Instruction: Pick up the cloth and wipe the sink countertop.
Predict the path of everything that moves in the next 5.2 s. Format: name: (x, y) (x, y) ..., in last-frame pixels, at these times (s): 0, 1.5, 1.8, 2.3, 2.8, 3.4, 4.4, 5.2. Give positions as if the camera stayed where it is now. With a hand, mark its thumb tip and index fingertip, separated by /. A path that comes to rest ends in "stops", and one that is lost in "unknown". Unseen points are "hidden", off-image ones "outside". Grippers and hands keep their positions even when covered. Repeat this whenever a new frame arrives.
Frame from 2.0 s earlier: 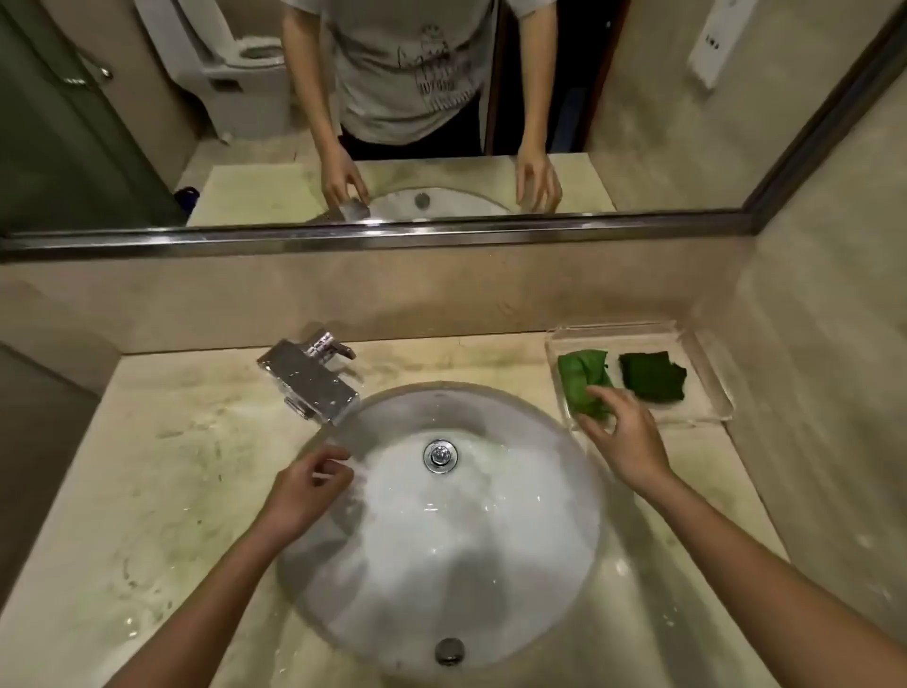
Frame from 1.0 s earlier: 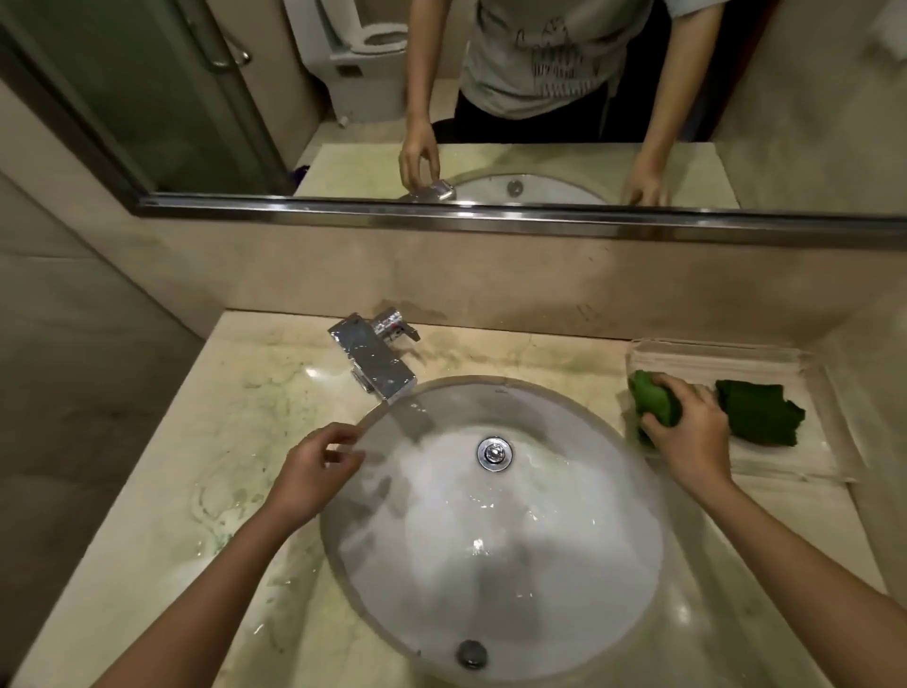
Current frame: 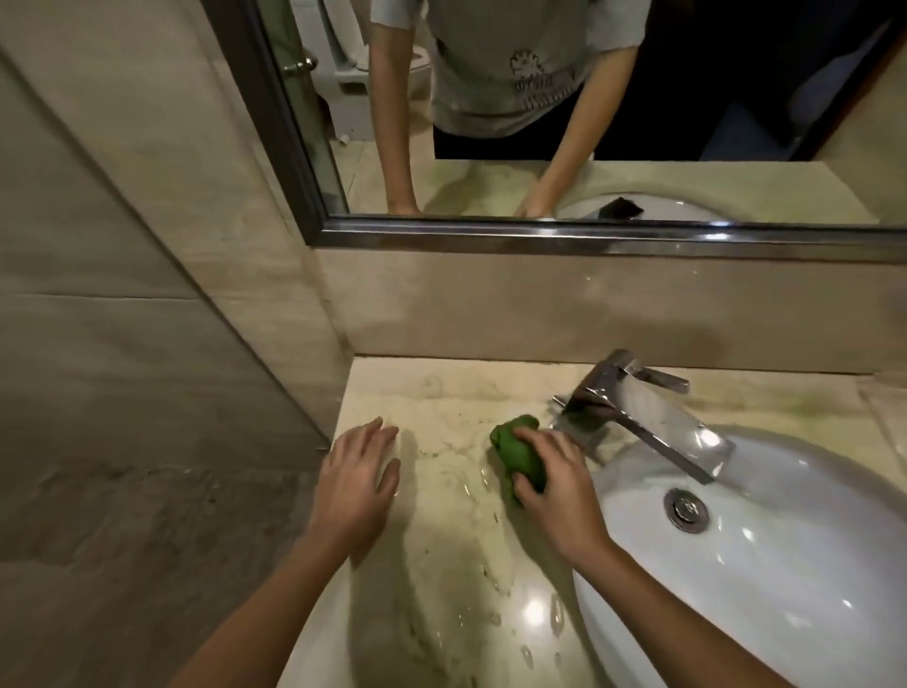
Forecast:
green cleaning cloth: (519, 454) (496, 386) (491, 416) (463, 384) (469, 417) (425, 379) (411, 381) (418, 399)
left hand: (396, 457)/(392, 428) (389, 432)/(390, 399) (389, 432)/(389, 399) (381, 434)/(387, 400) (380, 433)/(388, 401) (364, 427)/(355, 398) (341, 429)/(340, 401) (339, 428)/(340, 399)
right hand: (518, 479)/(514, 430) (485, 403)/(491, 382) (483, 439)/(482, 414) (450, 400)/(456, 376) (463, 443)/(464, 417) (413, 396)/(414, 372) (399, 388)/(397, 358) (404, 418)/(403, 391)

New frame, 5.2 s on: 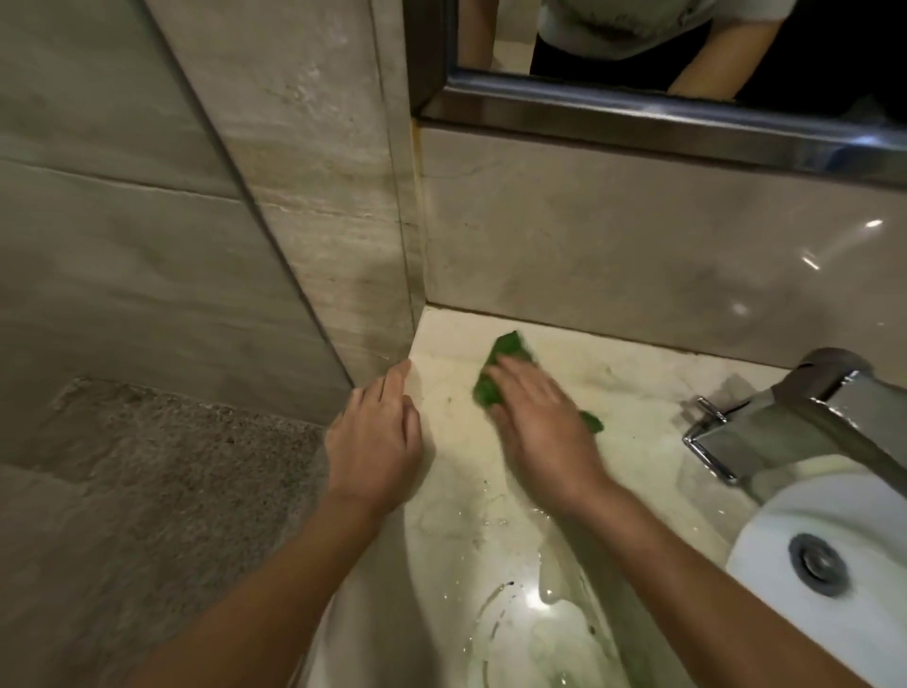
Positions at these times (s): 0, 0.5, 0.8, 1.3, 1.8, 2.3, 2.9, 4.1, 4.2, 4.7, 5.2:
green cleaning cloth: (509, 374) (565, 452) (584, 438) (629, 464) (581, 418) (532, 483) (490, 410) (477, 475) (541, 493) (630, 431) (580, 497)
left hand: (402, 397)/(404, 360) (411, 406)/(408, 371) (464, 438)/(474, 396) (462, 438)/(473, 399) (461, 435)/(473, 397) (453, 442)/(468, 399) (390, 434)/(407, 397) (394, 449)/(411, 412) (424, 454)/(439, 416) (446, 466)/(458, 422) (449, 469)/(461, 424)
right hand: (490, 397)/(487, 360) (555, 490)/(540, 443) (571, 469)/(559, 426) (626, 493)/(603, 447) (563, 443)/(553, 408) (522, 530)/(504, 483) (468, 435)/(461, 396) (461, 515)/(447, 468) (534, 537)/(513, 487) (611, 456)/(604, 415) (567, 533)/(549, 487)

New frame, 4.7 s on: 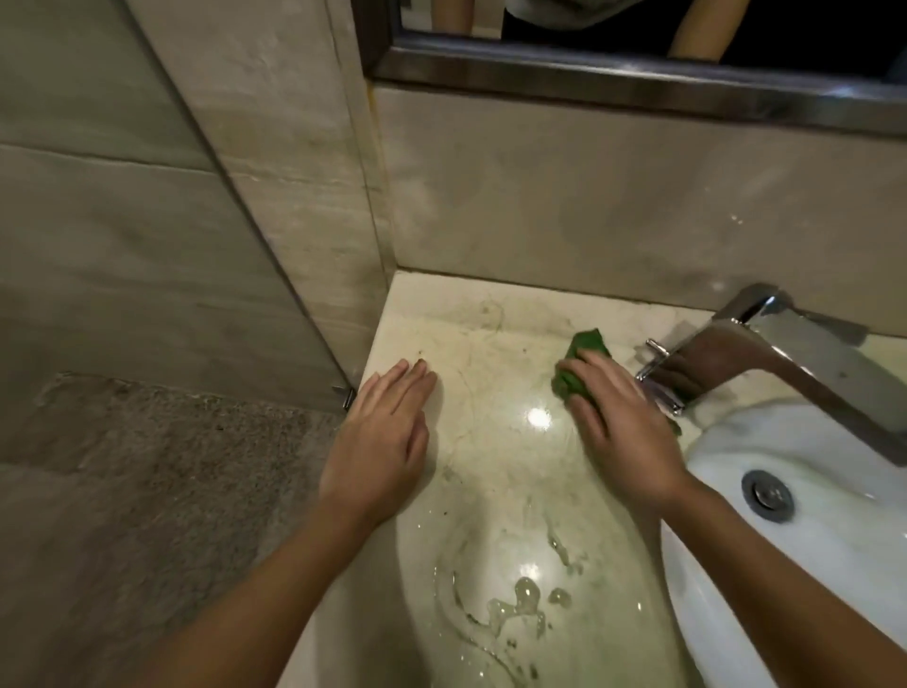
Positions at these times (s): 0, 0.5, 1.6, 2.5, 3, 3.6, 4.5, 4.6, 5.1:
green cleaning cloth: (587, 370) (541, 428) (492, 495) (472, 490) (365, 469) (490, 510) (547, 467) (530, 588) (560, 580)
left hand: (418, 409)/(429, 371) (420, 411)/(432, 372) (397, 453)/(410, 409) (339, 488)/(349, 446) (272, 500)/(284, 462) (358, 494)/(374, 448) (428, 520)/(446, 469) stops
right hand: (570, 393)/(564, 359) (528, 459)/(513, 424) (484, 538)/(465, 497) (466, 530)/(448, 486) (352, 508)/(343, 473) (487, 549)/(465, 503) (531, 510)/(515, 476) (532, 648)/(502, 605) (559, 630)/(527, 579)

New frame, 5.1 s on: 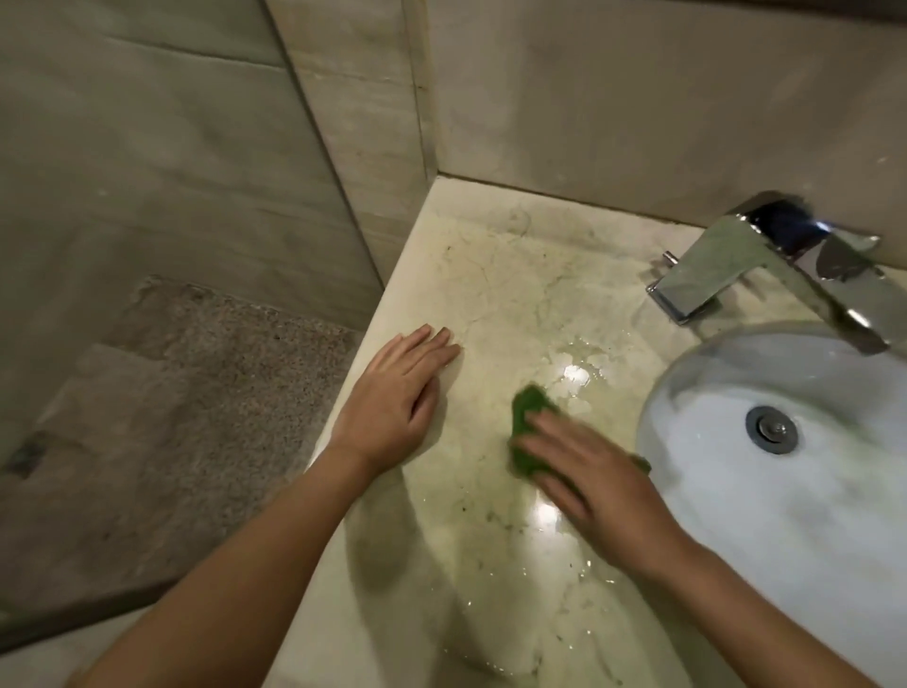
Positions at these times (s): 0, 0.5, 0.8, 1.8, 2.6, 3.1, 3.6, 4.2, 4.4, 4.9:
green cleaning cloth: (540, 434) (506, 397) (506, 409) (401, 434) (521, 399) (540, 414) (540, 520) (531, 496) (563, 569) (487, 474)
left hand: (435, 373)/(455, 343) (433, 378)/(453, 343) (428, 373)/(449, 345) (295, 411)/(315, 380) (403, 421)/(420, 391) (427, 441)/(441, 400) (429, 439)/(444, 399) (424, 439)/(438, 400) (421, 441)/(438, 402) (405, 435)/(431, 404)
right hand: (531, 467)/(513, 433) (488, 429)/(484, 398) (488, 437)/(482, 404) (390, 465)/(382, 433) (503, 428)/(497, 397) (531, 446)/(521, 417) (540, 568)/(518, 536) (515, 537)/(504, 495) (550, 619)/(533, 565) (467, 511)/(463, 471)

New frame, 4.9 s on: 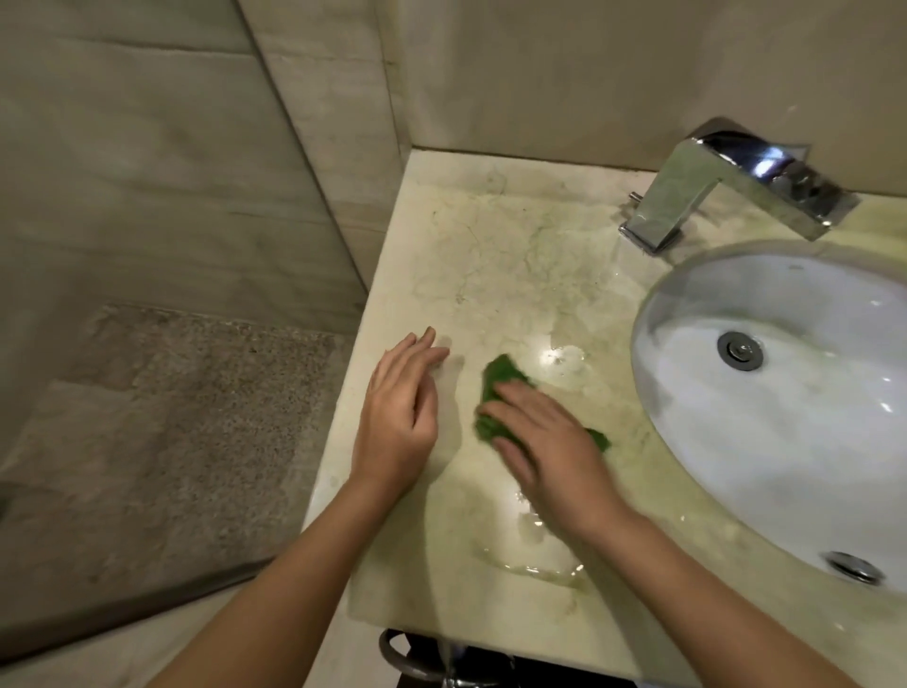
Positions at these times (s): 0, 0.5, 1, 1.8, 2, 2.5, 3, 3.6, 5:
green cleaning cloth: (507, 403) (418, 488) (398, 440) (424, 522) (491, 532) (544, 521) (550, 334) (563, 299) (679, 529)
left hand: (427, 379)/(445, 350) (311, 419)/(333, 392) (279, 424)/(310, 391) (364, 434)/(388, 400) (401, 433)/(424, 397) (426, 432)/(444, 397) (460, 325)/(470, 295) (461, 327)/(470, 299) (572, 448)/(576, 406)
right hand: (495, 436)/(484, 406) (416, 539)/(397, 509) (382, 479)/(377, 445) (421, 570)/(400, 543) (493, 575)/(468, 547) (556, 564)/(527, 537) (548, 367)/(533, 343) (552, 324)/(540, 302) (691, 569)/(653, 539)

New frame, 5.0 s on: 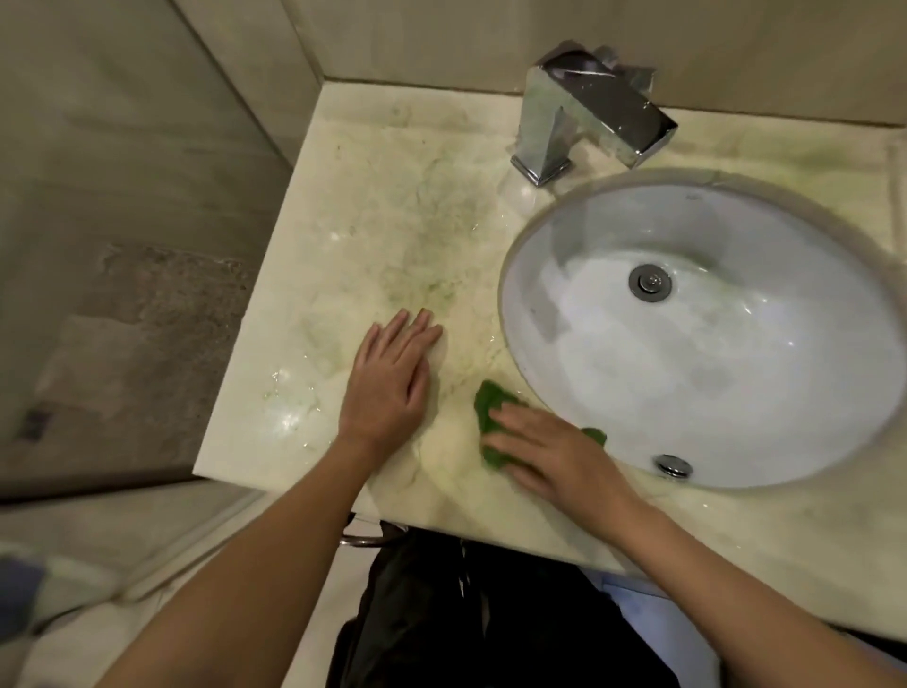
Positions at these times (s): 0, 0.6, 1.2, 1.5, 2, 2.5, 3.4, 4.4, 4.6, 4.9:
green cleaning cloth: (505, 426) (513, 505) (581, 456) (660, 502) (685, 520) (766, 536) outside outside outside outside
left hand: (424, 359)/(438, 324) (421, 360)/(436, 326) (479, 416)/(479, 365) (526, 439)/(502, 385) (536, 434)/(509, 380) (650, 489)/(647, 427) (772, 513)/(743, 467) outside outside outside
right hand: (503, 454)/(487, 433) (522, 545)/(499, 525) (571, 495)/(557, 462) (659, 537)/(631, 506) (684, 559)/(655, 527) (768, 578)/(733, 536) outside/(882, 465) outside outside outside

